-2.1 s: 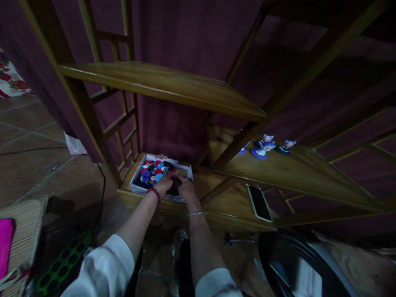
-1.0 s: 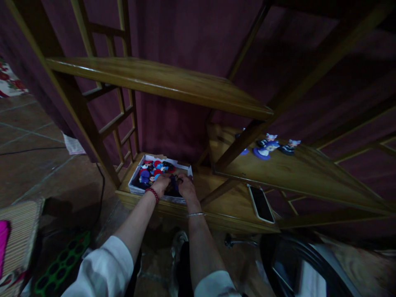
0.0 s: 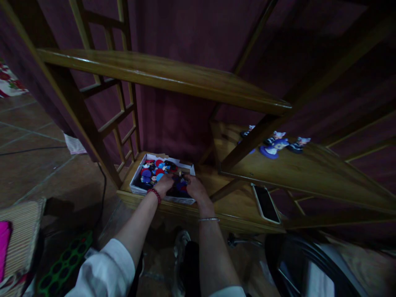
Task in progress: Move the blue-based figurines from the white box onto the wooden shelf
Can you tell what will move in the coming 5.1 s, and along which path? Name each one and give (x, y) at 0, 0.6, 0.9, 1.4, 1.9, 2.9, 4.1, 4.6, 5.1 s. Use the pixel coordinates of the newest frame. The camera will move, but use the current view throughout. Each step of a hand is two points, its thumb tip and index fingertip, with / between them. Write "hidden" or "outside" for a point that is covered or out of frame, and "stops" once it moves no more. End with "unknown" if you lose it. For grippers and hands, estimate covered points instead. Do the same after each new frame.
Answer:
right hand: (188, 185)/(182, 177) (186, 186)/(179, 179) (181, 187)/(176, 180) (181, 186)/(177, 177) (181, 185)/(178, 180) (186, 181)/(181, 172) (177, 178)/(179, 173) (180, 179)/(180, 173) (182, 180)/(182, 173)

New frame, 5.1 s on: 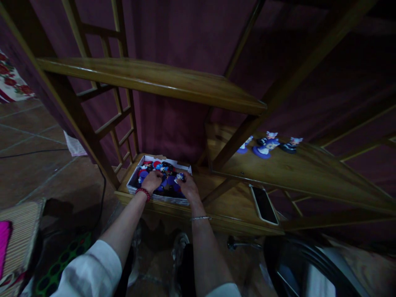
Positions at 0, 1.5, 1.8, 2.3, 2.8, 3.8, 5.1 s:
white figurine with blue base: (179, 178) (179, 178) (179, 178) (180, 177) (180, 179) (181, 183) (179, 212)
right hand: (178, 180)/(178, 173) (177, 181)/(177, 175) (177, 181)/(177, 175) (178, 180)/(179, 175) (178, 180)/(178, 175) (180, 185)/(181, 179) (182, 213)/(183, 199)

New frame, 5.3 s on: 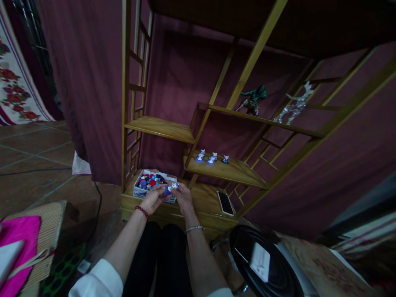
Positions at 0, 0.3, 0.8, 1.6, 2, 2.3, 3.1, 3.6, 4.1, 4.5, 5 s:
white figurine with blue base: (171, 189) (173, 191) (175, 194) (178, 196) (179, 197) (179, 197) (178, 199) (179, 201) (181, 201) stops
left hand: (166, 189)/(167, 186) (168, 190)/(168, 188) (168, 193)/(169, 191) (171, 195)/(172, 191) (173, 195)/(173, 192) (173, 196)/(174, 193) (173, 196)/(175, 198) (173, 198)/(176, 200) (175, 201)/(176, 201) (176, 203)/(177, 199) (178, 205)/(177, 199)
right hand: (173, 189)/(173, 184) (174, 191)/(176, 187) (175, 195)/(177, 189) (178, 199)/(181, 192) (179, 201)/(181, 192) (180, 202)/(181, 193) (180, 203)/(178, 196) (180, 204)/(178, 196) (182, 205)/(180, 199) (182, 205)/(181, 200) (182, 205)/(182, 202)

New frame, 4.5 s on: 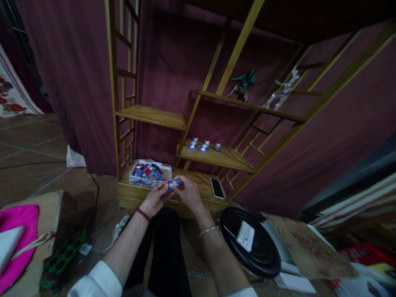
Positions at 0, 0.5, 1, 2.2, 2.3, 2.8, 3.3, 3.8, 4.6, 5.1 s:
white figurine with blue base: (174, 184) (175, 184) (175, 184) (179, 187) (180, 187) (190, 180) (198, 172) (205, 167) (209, 166) (214, 165)
left hand: (169, 185)/(170, 182) (171, 187)/(170, 182) (172, 189)/(171, 180) (174, 187)/(176, 184) (175, 187)/(177, 184) (185, 182)/(185, 177) (193, 174)/(195, 170) (201, 169)/(203, 166) (205, 169)/(208, 165) (211, 167)/(213, 163)
right hand: (174, 186)/(173, 182) (174, 186)/(174, 184) (176, 186)/(177, 183) (180, 188)/(176, 183) (181, 189)/(177, 183) (191, 182)/(188, 178) (200, 174)/(199, 168) (206, 170)/(205, 166) (210, 170)/(210, 164) (214, 171)/(215, 164)

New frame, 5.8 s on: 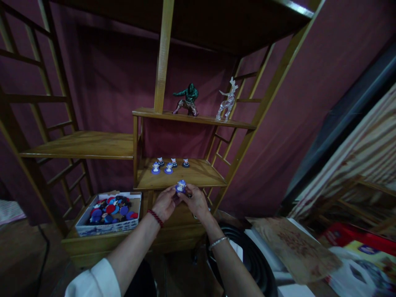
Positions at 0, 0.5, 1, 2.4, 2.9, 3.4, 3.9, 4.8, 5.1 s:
white figurine with blue base: (181, 187) (184, 182) (185, 177) (180, 168) stops
right hand: (180, 194)/(180, 188) (183, 189)/(182, 183) (185, 183)/(185, 178) (180, 174)/(180, 169) (180, 173)/(180, 169) (181, 173)/(180, 169) (190, 168)/(187, 166) (175, 161)/(173, 157) (175, 163)/(172, 161)

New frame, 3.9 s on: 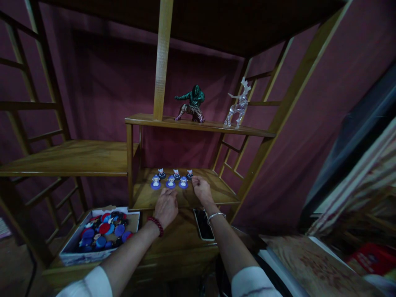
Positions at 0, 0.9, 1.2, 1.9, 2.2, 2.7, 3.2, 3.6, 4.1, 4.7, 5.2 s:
right hand: (195, 182)/(192, 179) (177, 173)/(175, 168) (177, 176)/(174, 172) (179, 176)/(175, 173) (179, 176)/(175, 173) (178, 175)/(176, 171) (178, 170)/(175, 167) (171, 173)/(168, 170) (170, 183)/(166, 177) stops

